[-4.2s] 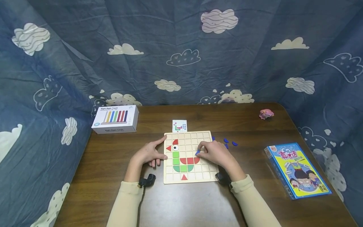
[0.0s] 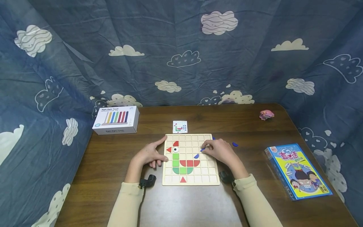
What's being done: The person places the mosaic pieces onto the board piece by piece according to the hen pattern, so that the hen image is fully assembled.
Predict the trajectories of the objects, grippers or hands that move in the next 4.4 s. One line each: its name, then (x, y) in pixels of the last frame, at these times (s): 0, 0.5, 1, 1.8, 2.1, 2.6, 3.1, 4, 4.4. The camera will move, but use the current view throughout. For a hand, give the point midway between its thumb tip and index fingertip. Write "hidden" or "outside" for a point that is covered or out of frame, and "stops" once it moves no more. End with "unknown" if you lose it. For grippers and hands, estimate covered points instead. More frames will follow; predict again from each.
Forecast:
blue semicircle mosaic piece: (214, 138) (214, 138) (214, 138) (217, 140) (210, 152) (204, 154) stops
right hand: (207, 150) (212, 145) (223, 140) (221, 142) (215, 152) (209, 154) (208, 155) (227, 150) (222, 149)

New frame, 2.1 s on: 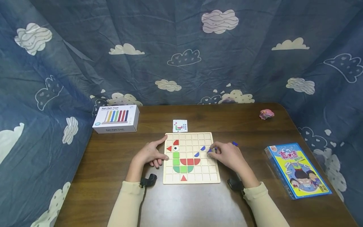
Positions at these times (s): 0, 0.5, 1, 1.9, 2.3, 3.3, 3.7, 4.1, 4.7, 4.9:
blue semicircle mosaic piece: (217, 148) (217, 148) (217, 148) (217, 148) (218, 148) (204, 161) stops
right hand: (215, 151) (209, 153) (208, 154) (227, 149) (222, 148) (208, 163) (209, 162) (227, 148) (233, 147) (232, 145)

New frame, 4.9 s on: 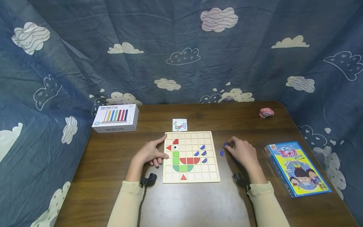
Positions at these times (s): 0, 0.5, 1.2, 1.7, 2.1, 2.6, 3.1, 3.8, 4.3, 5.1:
blue semicircle mosaic piece: (225, 145) (211, 146) stops
blue semicircle mosaic piece: (222, 153) hidden hidden (221, 153) (219, 150) (210, 153) stops
blue semicircle mosaic piece: (235, 142) (235, 142) (235, 142) (235, 142) (235, 142) (235, 142) (234, 142) (219, 153) (211, 160) (211, 160)
right hand: (231, 144) (216, 147) (214, 146) (228, 152) (225, 151) (216, 153) (233, 142) (225, 152) (216, 160) (246, 158)

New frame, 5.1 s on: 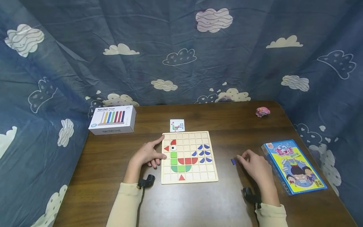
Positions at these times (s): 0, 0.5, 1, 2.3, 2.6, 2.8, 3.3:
blue semicircle mosaic piece: (233, 161) (230, 160) (226, 157) (222, 152) (212, 162) (210, 164) hidden
right hand: (244, 157) (236, 160) (231, 156) (227, 154) (218, 163) (217, 166) unknown

